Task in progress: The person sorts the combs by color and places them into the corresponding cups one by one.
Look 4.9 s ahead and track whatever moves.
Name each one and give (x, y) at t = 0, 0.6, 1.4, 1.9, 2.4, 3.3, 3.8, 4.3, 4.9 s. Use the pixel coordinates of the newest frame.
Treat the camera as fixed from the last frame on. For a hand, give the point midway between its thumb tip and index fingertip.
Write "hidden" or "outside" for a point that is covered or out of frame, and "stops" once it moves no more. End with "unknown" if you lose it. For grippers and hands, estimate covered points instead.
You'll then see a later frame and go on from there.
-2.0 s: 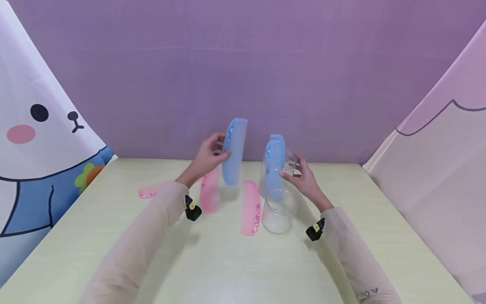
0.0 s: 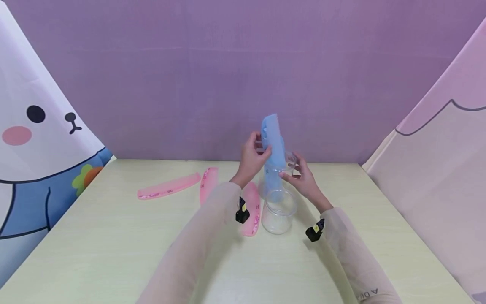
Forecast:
blue comb: (273, 145) (276, 155) (275, 167) stops
left hand: (268, 142) (271, 148) (268, 150) (266, 149) (265, 149) (251, 173) (247, 184) (248, 187) (249, 188)
right hand: (286, 163) (286, 163) (286, 163) (287, 163) (287, 163) (298, 176) (292, 192) (288, 203) (286, 204)

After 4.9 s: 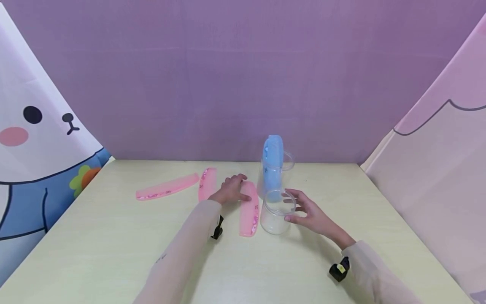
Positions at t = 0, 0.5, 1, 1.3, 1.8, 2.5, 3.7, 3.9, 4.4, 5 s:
pink comb: (249, 209) (249, 210) (249, 209) (249, 209) (249, 206) (247, 196) (249, 166) (251, 161) (261, 156) (276, 167)
left hand: (247, 188) (248, 187) (248, 186) (246, 185) (245, 182) (243, 171) (238, 144) (241, 139) (251, 133) (267, 147)

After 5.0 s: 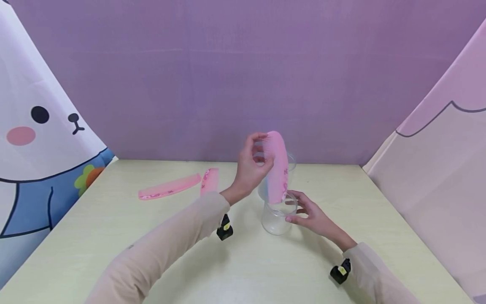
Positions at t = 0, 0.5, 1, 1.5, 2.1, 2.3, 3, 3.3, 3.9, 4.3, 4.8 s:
pink comb: (277, 167) (280, 185) (279, 195) (278, 198) stops
left hand: (269, 147) (273, 165) (274, 173) (271, 176) (269, 176) (268, 175) (250, 174) (235, 174) (214, 174) (211, 178) (212, 181)

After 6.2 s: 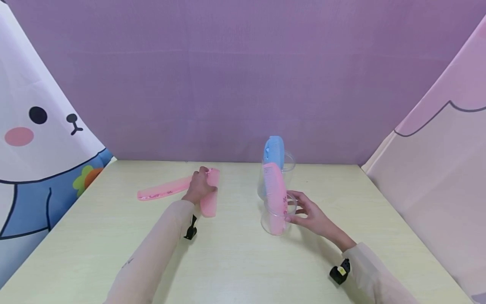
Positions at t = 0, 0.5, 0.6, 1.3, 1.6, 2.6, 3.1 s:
pink comb: (210, 194) (209, 194) (209, 194) (214, 188) (217, 183) (227, 162) (232, 149)
left hand: (210, 179) (204, 176) (204, 176) (207, 172) (210, 168) (219, 153) (223, 142)

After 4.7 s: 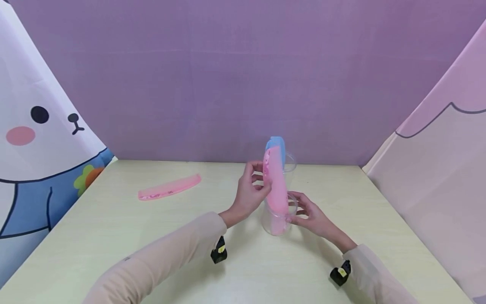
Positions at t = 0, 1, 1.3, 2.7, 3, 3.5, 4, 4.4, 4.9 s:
pink comb: (275, 182) (277, 199) stops
left hand: (266, 174) (269, 185) (269, 184) (253, 186) (237, 186) (209, 183) (185, 180) (178, 182) (177, 183)

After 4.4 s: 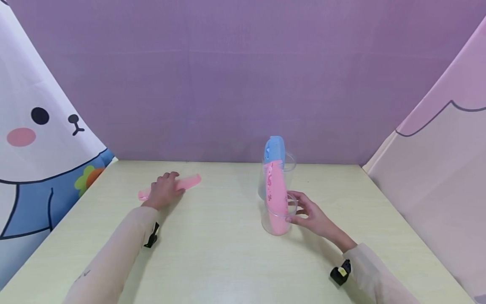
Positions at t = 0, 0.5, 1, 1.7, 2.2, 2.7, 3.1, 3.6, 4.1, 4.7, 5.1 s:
pink comb: (170, 188) (170, 188) (170, 188) (170, 187) (173, 188) (178, 187) (187, 180) (201, 178) (218, 175) (238, 167) hidden
left hand: (178, 182) (177, 183) (178, 183) (178, 182) (180, 183) (183, 181) (191, 173) (203, 168) (216, 165) (231, 158) unknown

